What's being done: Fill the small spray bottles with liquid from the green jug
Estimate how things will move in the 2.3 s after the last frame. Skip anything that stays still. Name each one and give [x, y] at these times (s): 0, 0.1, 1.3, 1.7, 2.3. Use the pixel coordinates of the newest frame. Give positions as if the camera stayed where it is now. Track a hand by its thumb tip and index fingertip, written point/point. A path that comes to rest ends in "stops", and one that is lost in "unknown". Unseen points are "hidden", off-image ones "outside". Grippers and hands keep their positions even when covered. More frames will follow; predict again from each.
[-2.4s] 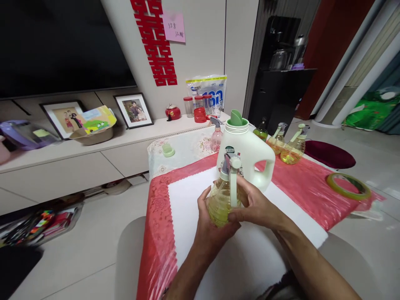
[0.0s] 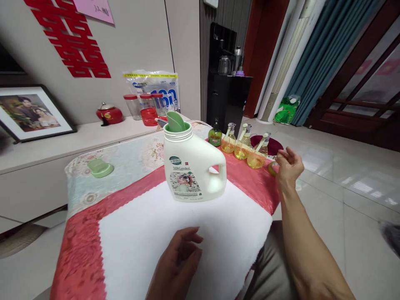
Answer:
pale green detergent jug: [192, 165] [192, 165] hidden [198, 172] [198, 170]
pink translucent bottle: hidden hidden [170, 142] [158, 158] [131, 195]
grey and pink spray head: [161, 123] [161, 123] [164, 125] [145, 134] [99, 157]
left hand: [200, 244]/[198, 231] [199, 242]/[195, 229] [176, 148]/[160, 136] unknown
right hand: [277, 154]/[285, 147] [273, 156]/[277, 151] unknown

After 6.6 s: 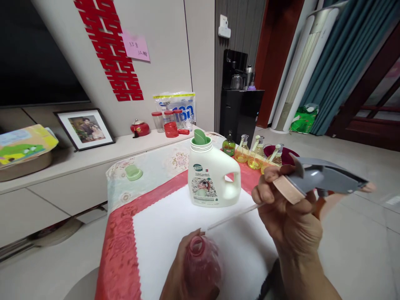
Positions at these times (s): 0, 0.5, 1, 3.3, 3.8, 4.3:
pale green detergent jug: [212, 175] [212, 175] [212, 175] [248, 195] hidden hidden
pink translucent bottle: [202, 267] [198, 273] [193, 280] [180, 221] [178, 222] [178, 223]
grey and pink spray head: [319, 179] [180, 213] [155, 214] stops
right hand: [291, 197]/[276, 172] [186, 233]/[181, 231] [186, 232]/[177, 223] [258, 193]/[263, 184] unknown

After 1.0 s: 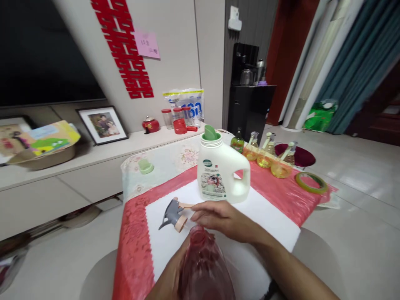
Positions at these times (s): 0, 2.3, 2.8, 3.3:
pale green detergent jug: [221, 171] [258, 192] hidden hidden
pink translucent bottle: [204, 268] [190, 213] stops
left hand: [210, 271]/[208, 238] [201, 223]/[180, 202] [198, 224]/[177, 204] [198, 224]/[176, 204]
right hand: [197, 223]/[188, 214] [270, 190]/[274, 182] unknown

